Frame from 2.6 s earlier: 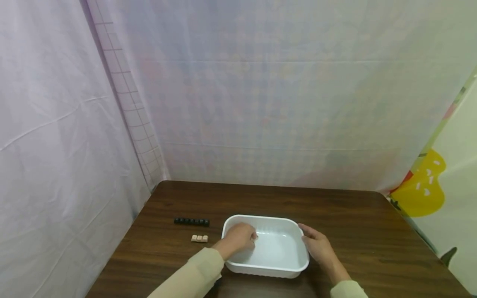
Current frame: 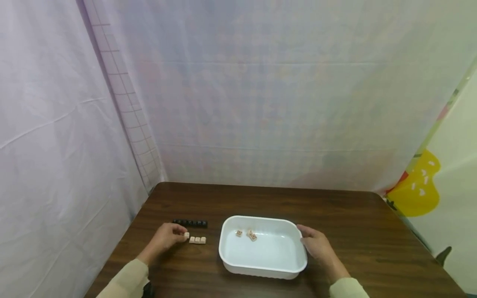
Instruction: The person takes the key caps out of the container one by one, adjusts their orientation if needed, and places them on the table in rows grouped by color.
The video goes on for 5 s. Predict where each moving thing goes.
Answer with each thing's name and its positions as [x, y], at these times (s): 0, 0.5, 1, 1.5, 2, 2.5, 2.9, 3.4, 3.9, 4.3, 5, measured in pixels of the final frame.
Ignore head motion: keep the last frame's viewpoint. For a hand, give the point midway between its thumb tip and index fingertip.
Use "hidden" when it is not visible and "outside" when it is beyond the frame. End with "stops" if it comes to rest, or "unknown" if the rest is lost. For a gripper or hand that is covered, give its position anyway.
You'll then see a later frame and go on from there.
cream key cap: [253, 238] [253, 238] [253, 238] [253, 238] [253, 238] [253, 238] [255, 240] [255, 241] [255, 239] [250, 236] [221, 222]
left hand: [195, 233] [195, 239] [196, 234] [229, 221] [259, 230] [258, 238] [262, 240] [261, 243] [263, 239] [257, 234] [231, 220]

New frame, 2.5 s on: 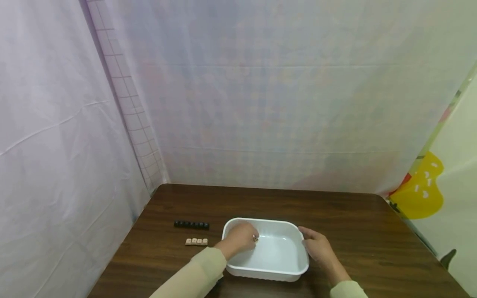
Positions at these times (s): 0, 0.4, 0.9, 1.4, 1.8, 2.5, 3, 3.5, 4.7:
cream key cap: [256, 238] [257, 241] [257, 242] [256, 240] [252, 237] [223, 223] [197, 225] [183, 233] [182, 241]
left hand: [259, 240] [264, 242] [263, 245] [264, 241] [259, 236] [233, 222] [207, 223] [192, 232] [191, 240]

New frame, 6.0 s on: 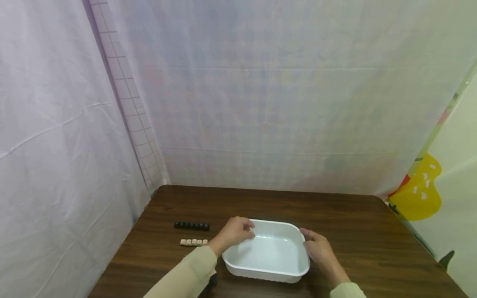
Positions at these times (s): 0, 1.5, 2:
left hand: [260, 229] [262, 239] [259, 229]

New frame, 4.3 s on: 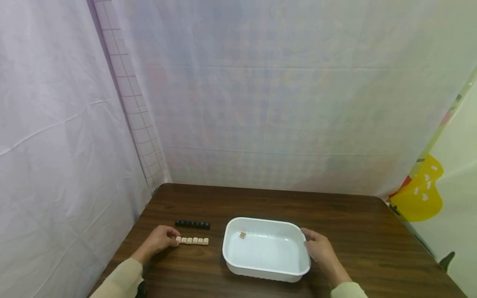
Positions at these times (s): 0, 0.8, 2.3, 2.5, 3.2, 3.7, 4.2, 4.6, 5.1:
cream key cap: [242, 235] [242, 235] hidden hidden hidden [249, 228] [236, 218] [214, 214] [182, 220]
left hand: [188, 239] [193, 225] [254, 235] [255, 235] [254, 236] [257, 229] [244, 218] [224, 213] [192, 219]

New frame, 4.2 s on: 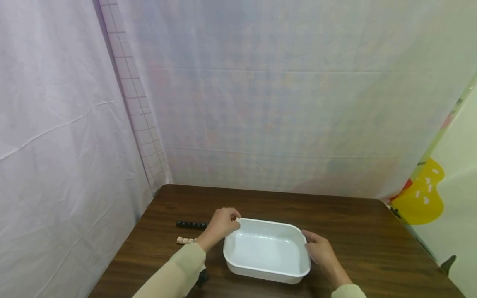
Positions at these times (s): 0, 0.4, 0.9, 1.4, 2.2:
cream key cap: [237, 219] [215, 215] [183, 221] [172, 231] [174, 239]
left hand: [245, 219] [225, 214] [193, 220] [182, 231] [182, 238]

